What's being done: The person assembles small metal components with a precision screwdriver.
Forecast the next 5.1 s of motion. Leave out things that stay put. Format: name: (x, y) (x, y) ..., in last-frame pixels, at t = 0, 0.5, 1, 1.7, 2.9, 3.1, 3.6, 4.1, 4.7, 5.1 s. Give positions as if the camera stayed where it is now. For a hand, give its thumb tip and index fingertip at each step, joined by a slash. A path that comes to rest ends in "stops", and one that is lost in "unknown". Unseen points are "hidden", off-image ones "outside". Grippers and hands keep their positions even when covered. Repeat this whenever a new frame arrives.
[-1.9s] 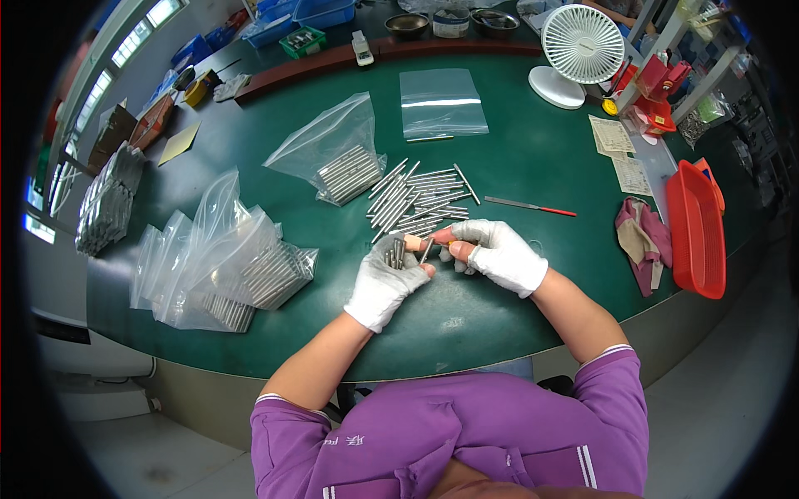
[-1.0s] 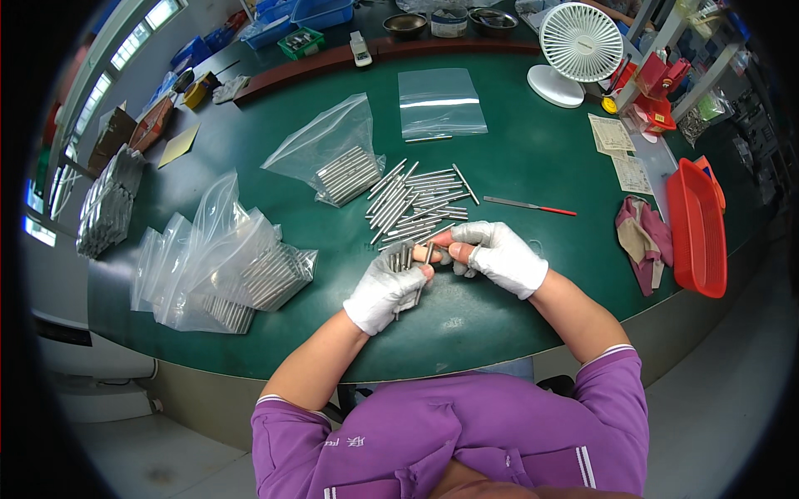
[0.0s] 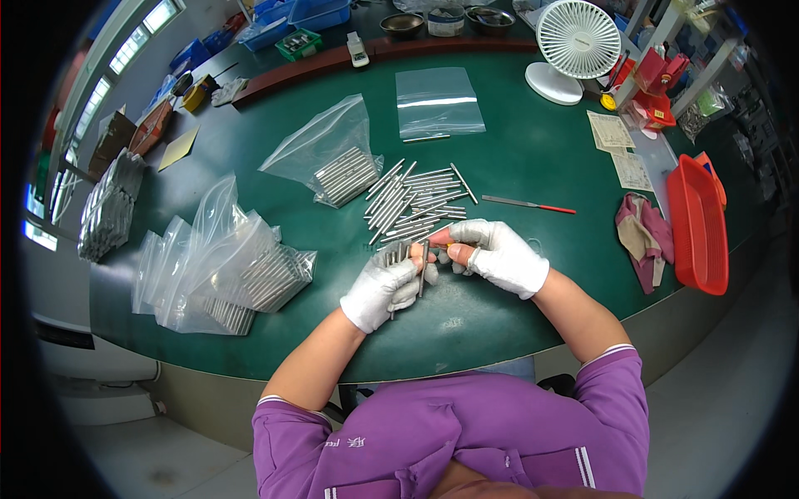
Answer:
yellow utility knife: (446, 247) (447, 248) (445, 248) (445, 245) (442, 255) (441, 256) (442, 257) (442, 259) (454, 260) (455, 261)
left hand: (421, 257)/(427, 258) (420, 257)/(434, 264) (421, 263)/(435, 268) (418, 250)/(426, 259) (431, 271)/(418, 263) (431, 272)/(417, 263) (430, 273)/(422, 267) (432, 272)/(420, 268) (433, 280)/(419, 265) (433, 283)/(418, 256)

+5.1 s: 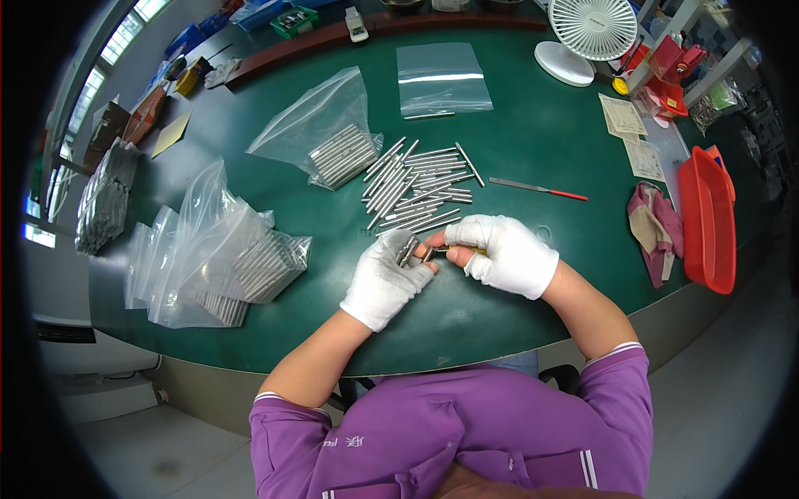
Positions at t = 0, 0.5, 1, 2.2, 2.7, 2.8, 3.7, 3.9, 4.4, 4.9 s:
yellow utility knife: (459, 248) (451, 237) (471, 215) (459, 238) (459, 244) (458, 242) (450, 236) stops
left hand: (436, 271)/(420, 242) (432, 261)/(421, 242) (427, 248)/(424, 240) (430, 249)/(433, 248) (433, 258)/(425, 245) (431, 259)/(423, 243) (427, 248)/(428, 244) (426, 246)/(431, 245) (433, 253)/(425, 247) (430, 252)/(428, 245)
right hand: (456, 256)/(437, 241) (455, 242)/(439, 232) (467, 220)/(456, 201) (455, 247)/(437, 232) (449, 252)/(436, 236) (452, 251)/(436, 232) stops

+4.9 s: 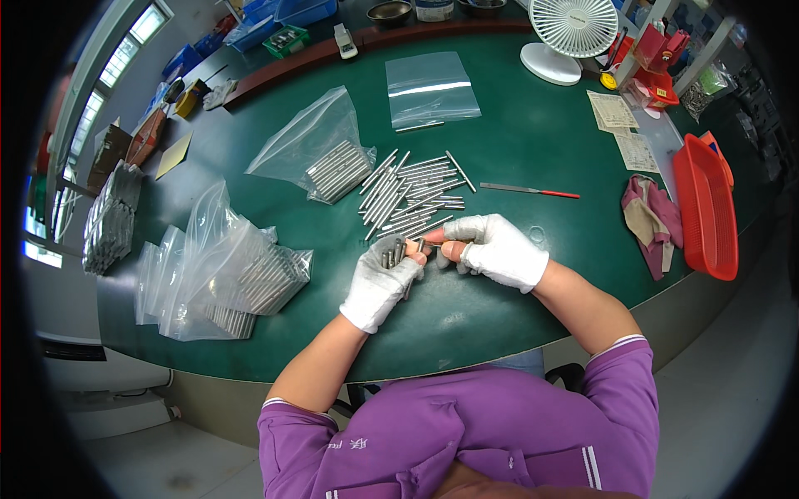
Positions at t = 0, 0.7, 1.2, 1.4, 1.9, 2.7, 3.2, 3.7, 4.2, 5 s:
yellow utility knife: (442, 245) (440, 246) (441, 247) (441, 247) (482, 186) (474, 225) (517, 159) (444, 242) (443, 242) (448, 231)
left hand: (426, 259)/(424, 253) (429, 257)/(419, 254) (428, 259)/(423, 256) (427, 255)/(430, 259) (417, 244)/(430, 252) (427, 255)/(432, 251) (422, 251)/(428, 246) (422, 254)/(427, 251) (424, 256)/(423, 249) (417, 247)/(428, 248)
right hand: (444, 251)/(429, 241) (441, 251)/(428, 242) (443, 251)/(428, 245) (444, 249)/(429, 242) (482, 191)/(475, 180) (451, 234)/(455, 222) (514, 156)/(510, 154) (449, 247)/(434, 239) (445, 247)/(434, 239) (450, 232)/(434, 225)

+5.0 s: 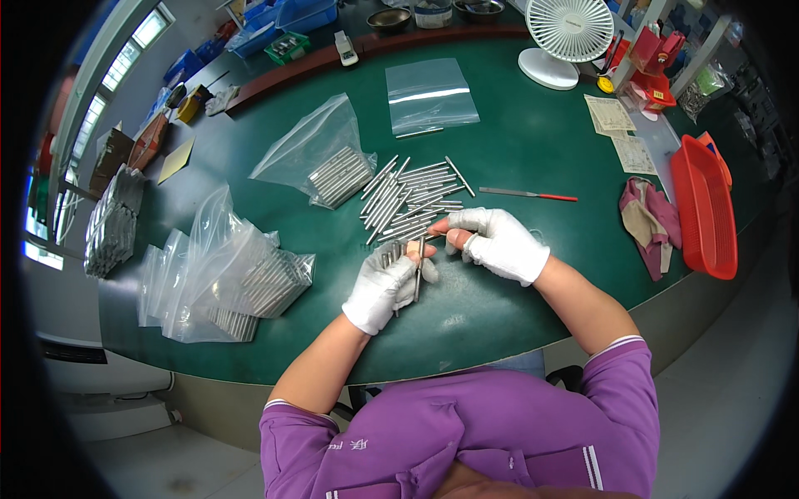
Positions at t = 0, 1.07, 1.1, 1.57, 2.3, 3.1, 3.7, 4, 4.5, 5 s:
yellow utility knife: (448, 235) (474, 235) (474, 234) (553, 155) (516, 198) (446, 260) (463, 227) (480, 205) (614, 271) (415, 294)
single metal rod: (418, 268) (435, 262) (435, 262) (424, 268) (410, 250) (402, 241) (429, 235) (444, 206) (673, 194) (349, 290)
bunch of metal rods: (391, 257) (402, 264) (402, 263) (395, 260) (383, 247) (372, 242) (359, 257) (346, 248) (388, 253) (322, 303)
left hand: (418, 251)/(429, 252) (433, 266)/(436, 264) (433, 266)/(435, 263) (421, 255)/(433, 259) (406, 242)/(419, 230) (390, 232)/(395, 228) (345, 214)/(358, 220) (340, 212)/(350, 209) (416, 248)/(413, 247) (340, 287)/(351, 278)
right hand: (450, 236)/(434, 230) (444, 260)/(444, 243) (444, 258)/(444, 242) (539, 154)/(535, 140) (497, 191)/(496, 183) (433, 269)/(435, 259) (456, 233)/(453, 228) (482, 209)/(479, 198) (662, 213)/(652, 199) (387, 306)/(377, 294)

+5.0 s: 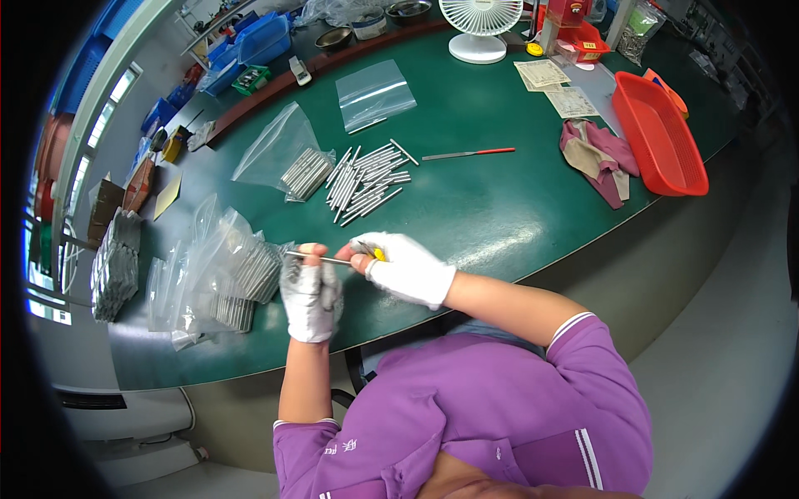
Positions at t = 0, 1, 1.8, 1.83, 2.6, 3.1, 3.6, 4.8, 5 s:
yellow utility knife: (376, 253) (586, 241) (402, 181) (402, 183) (390, 209) stops
single metal rod: (318, 257) (327, 230) (377, 232) (376, 234) (372, 235) stops
bunch of metal rods: (297, 272) (308, 244) (351, 233) stops
left hand: (309, 254)/(320, 249) (311, 223)/(327, 219) (376, 228)/(382, 225) (377, 228)/(381, 226) (380, 235)/(375, 230) (378, 234)/(374, 231) (373, 232)/(375, 230) stops
right hand: (351, 264)/(345, 260) (614, 201)/(602, 197) (406, 191)/(400, 187) (405, 192)/(397, 188) (391, 210)/(378, 209) (388, 212)/(376, 211) (387, 213)/(375, 212) (387, 209)/(374, 208) (387, 210)/(377, 215)

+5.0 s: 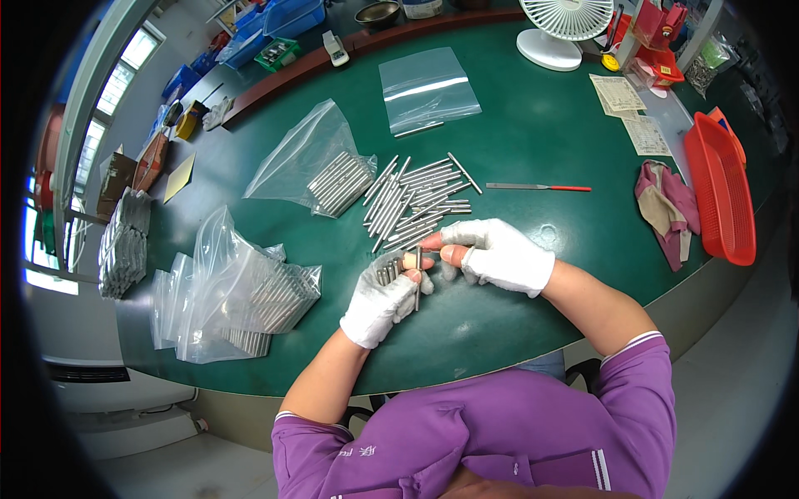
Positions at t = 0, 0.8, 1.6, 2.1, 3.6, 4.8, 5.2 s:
yellow utility knife: (441, 251) (493, 173) (531, 158) (478, 247) (490, 206) (465, 254) (440, 255)
single metal rod: (417, 277) (422, 281) (416, 276) (404, 260) (391, 271) (418, 274) (421, 284)
bunch of metal rods: (388, 272) (393, 274) (388, 270) (372, 262) (380, 279) (383, 264) (392, 270)
left hand: (421, 270)/(424, 263) (426, 273)/(431, 262) (426, 273)/(421, 260) (393, 253)/(404, 241) (380, 248)/(402, 249) (416, 263)/(407, 252) (430, 277)/(417, 268)
right hand: (444, 254)/(428, 252) (493, 179)/(494, 156) (511, 160)/(519, 151) (460, 259)/(461, 240) (485, 213)/(480, 200) (446, 277)/(450, 252) (446, 258)/(430, 251)

